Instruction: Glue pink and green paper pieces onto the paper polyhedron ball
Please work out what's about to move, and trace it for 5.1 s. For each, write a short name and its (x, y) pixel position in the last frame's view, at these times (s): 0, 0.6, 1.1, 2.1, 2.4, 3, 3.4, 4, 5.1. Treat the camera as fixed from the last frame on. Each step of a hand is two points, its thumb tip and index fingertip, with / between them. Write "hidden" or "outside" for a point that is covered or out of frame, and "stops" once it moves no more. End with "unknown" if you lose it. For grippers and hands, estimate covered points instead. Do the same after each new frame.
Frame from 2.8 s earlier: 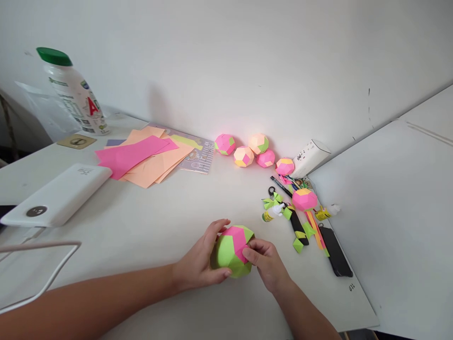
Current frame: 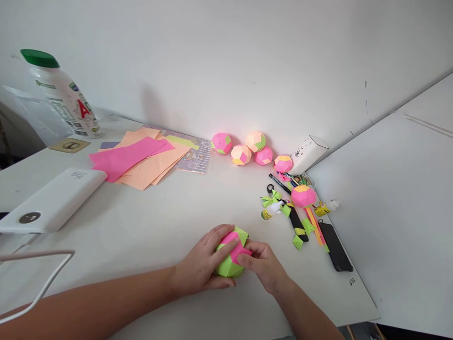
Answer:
green and pink paper polyhedron ball with an opening: (232, 252) (232, 253) (232, 254) (231, 251) (233, 255) (234, 268) (234, 269) stops
left hand: (233, 286)/(242, 239) (234, 284)/(244, 243) (233, 287)/(244, 245) (227, 272)/(236, 231) (230, 276)/(232, 238) (237, 261)/(238, 263) (236, 260)/(233, 270) (233, 268)/(235, 281) (232, 268)/(238, 278)
right hand: (237, 255)/(238, 261) (236, 260)/(236, 262) (234, 263)/(237, 263) (245, 260)/(240, 243) (245, 256)/(242, 243) (243, 268)/(242, 252) (245, 269)/(246, 257) (242, 277)/(249, 268) (245, 274)/(244, 269)

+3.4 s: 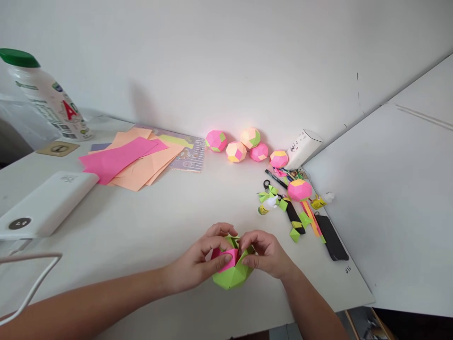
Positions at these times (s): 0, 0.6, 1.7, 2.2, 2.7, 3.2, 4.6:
green and pink paper polyhedron ball with an opening: (231, 263) (231, 267) (231, 267) (232, 268) (233, 269) (233, 269) (233, 273)
left hand: (232, 254)/(231, 265) (230, 263)/(233, 275) (229, 262)/(235, 272) (229, 263)/(237, 273) (229, 264)/(234, 275) (230, 264)/(233, 276) (237, 273)/(231, 287)
right hand: (242, 262)/(244, 252) (240, 271)/(246, 261) (242, 267)/(241, 263) (240, 270)/(241, 262) (241, 271)/(239, 268) (245, 267)/(244, 273) (238, 272)/(242, 274)

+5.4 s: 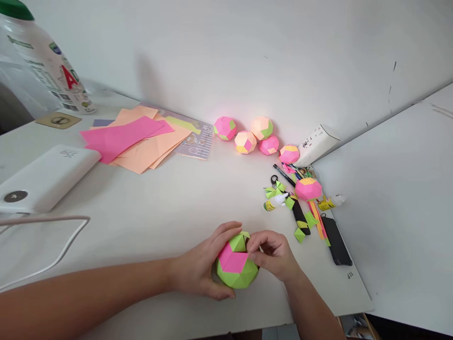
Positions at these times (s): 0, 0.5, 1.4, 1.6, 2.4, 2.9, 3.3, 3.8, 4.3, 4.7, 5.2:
green and pink paper polyhedron ball with an opening: (237, 262) (235, 250) (236, 237) (237, 235) (240, 234) (242, 226) (240, 221) stops
left hand: (232, 299)/(245, 231) (231, 273)/(241, 223) (234, 258)/(236, 212) (234, 256)/(237, 214) (235, 256)/(241, 218) (228, 232)/(233, 205) (222, 215)/(227, 206) (221, 225)/(229, 207) (221, 215)/(227, 203) (224, 211)/(231, 203) (225, 214)/(233, 209)
right hand: (249, 254)/(252, 253) (248, 252)/(250, 244) (249, 239)/(248, 236) (246, 239)/(246, 236) (244, 241)/(242, 242) (262, 227)/(250, 221) (286, 218)/(278, 235) (248, 225)/(246, 212) (247, 229)/(243, 221) (245, 233)/(240, 229) (243, 233)/(242, 227)

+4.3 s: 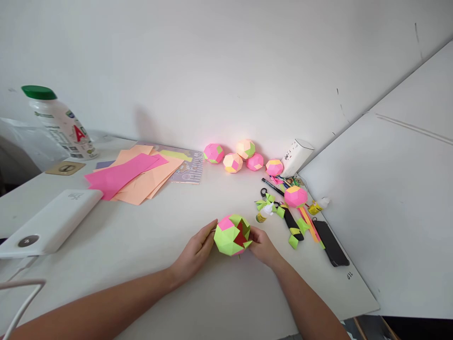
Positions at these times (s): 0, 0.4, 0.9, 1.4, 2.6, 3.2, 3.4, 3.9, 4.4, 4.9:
green and pink paper polyhedron ball with an opening: (232, 235) (229, 234) (231, 236) (233, 235) (236, 236) (239, 232) (242, 230) (254, 223) (257, 232) (249, 228)
left hand: (215, 232)/(220, 220) (216, 227)/(223, 219) (218, 230)/(226, 225) (220, 231)/(228, 226) (219, 233)/(227, 227) (222, 239)/(226, 230) (222, 242)/(228, 229) (222, 241)/(227, 232) (224, 244)/(228, 235) (224, 244)/(229, 228)
right hand: (241, 243)/(236, 235) (239, 246)/(235, 243) (237, 246)/(236, 241) (239, 246)/(236, 241) (237, 247)/(237, 243) (236, 256)/(238, 222) (244, 255)/(232, 236) (273, 229)/(241, 231) (282, 222)/(241, 229) (268, 215)/(240, 219)

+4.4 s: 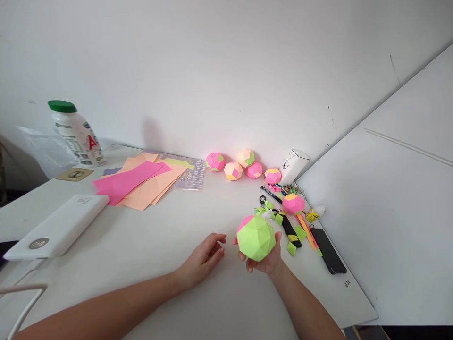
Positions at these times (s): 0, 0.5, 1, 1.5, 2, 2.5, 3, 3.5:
green and pink paper polyhedron ball with an opening: (256, 237) (248, 234) (241, 243) (241, 250) (241, 264) stops
left hand: (224, 249)/(227, 241) (224, 250)/(228, 234) (226, 249)/(231, 232) (227, 252)/(232, 237) (224, 255)/(230, 260) (225, 255)/(230, 262) stops
right hand: (280, 228)/(241, 234) (266, 221)/(239, 225) (256, 228)/(242, 225) (254, 231)/(242, 226) (246, 231)/(238, 237) stops

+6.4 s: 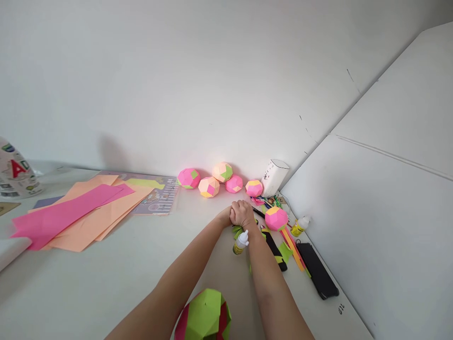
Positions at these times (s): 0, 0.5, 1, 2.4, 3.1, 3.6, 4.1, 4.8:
green and pink paper polyhedron ball with an opening: (204, 318) (204, 318) (204, 318) (223, 304) (208, 297) (208, 294) outside outside
folded green paper piece: hidden hidden hidden (242, 286) (224, 313) (250, 272) (239, 269) (239, 269)
right hand: (231, 210)/(233, 208) (229, 208)/(226, 205) (292, 230)/(291, 223) (244, 291)/(248, 289) (227, 321)/(224, 315) (249, 268)/(248, 273) (223, 327)/(207, 304) (233, 302)/(220, 302)

